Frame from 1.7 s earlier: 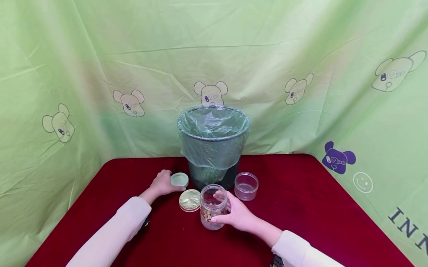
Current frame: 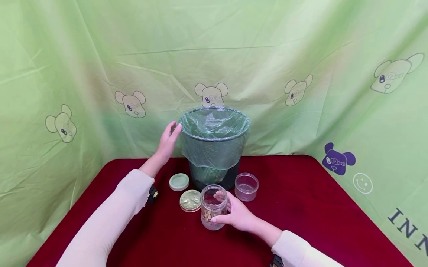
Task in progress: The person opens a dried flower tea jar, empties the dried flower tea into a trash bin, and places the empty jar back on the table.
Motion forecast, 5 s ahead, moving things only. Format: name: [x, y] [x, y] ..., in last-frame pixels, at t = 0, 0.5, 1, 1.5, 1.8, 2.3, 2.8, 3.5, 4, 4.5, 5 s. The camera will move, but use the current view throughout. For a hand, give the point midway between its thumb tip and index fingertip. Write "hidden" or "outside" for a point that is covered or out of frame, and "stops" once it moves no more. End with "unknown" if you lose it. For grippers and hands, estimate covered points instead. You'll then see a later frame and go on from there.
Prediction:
clear glass jar: [214, 208] [214, 208] [214, 208] [214, 208] [214, 207] [217, 205] [230, 195] [260, 160] [267, 130] [261, 112] [258, 100]
dried flower tea: [209, 217] [209, 217] [209, 217] [209, 217] [209, 217] [213, 214] [225, 204] [255, 170] [265, 137] [266, 118] [262, 105]
left hand: [180, 123] [187, 120] [189, 122] [190, 124] stops
right hand: [218, 207] [218, 207] [218, 207] [218, 207] [217, 207] [220, 203] [233, 194] [263, 160] [269, 131] [264, 111] [260, 99]

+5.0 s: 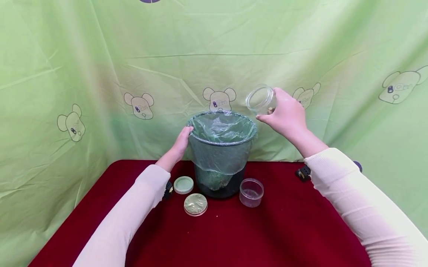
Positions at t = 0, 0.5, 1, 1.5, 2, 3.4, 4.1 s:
clear glass jar: [267, 106] [262, 103] [263, 106] [261, 107] [259, 108] [255, 107] [253, 106]
dried flower tea: [270, 111] hidden hidden hidden hidden [219, 181] [219, 181]
right hand: [269, 105] [265, 103] [267, 103] [263, 102] [259, 102] [251, 103] [248, 103]

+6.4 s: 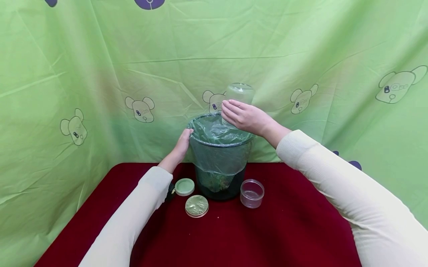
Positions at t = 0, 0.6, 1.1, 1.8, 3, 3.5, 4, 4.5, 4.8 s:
clear glass jar: [237, 105] [234, 108] [233, 112] [233, 111] [239, 105] [248, 102] [256, 105] [266, 109] [273, 119]
right hand: [231, 113] [229, 118] [230, 123] [229, 120] [233, 111] [247, 101] [261, 104] [271, 110] [277, 117]

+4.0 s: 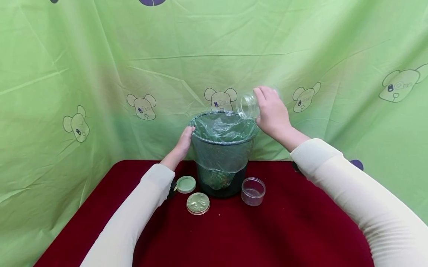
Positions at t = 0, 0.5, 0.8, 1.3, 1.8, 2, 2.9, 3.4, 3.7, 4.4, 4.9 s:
clear glass jar: [258, 103] [268, 107] [275, 117] [276, 136] [268, 154] [262, 164] [243, 187] [236, 195] [233, 199] [231, 201] [231, 202]
right hand: [263, 102] [273, 109] [279, 115] [279, 133] [273, 151] [267, 162] [249, 184] [241, 193] [239, 198] [236, 201] [235, 200]

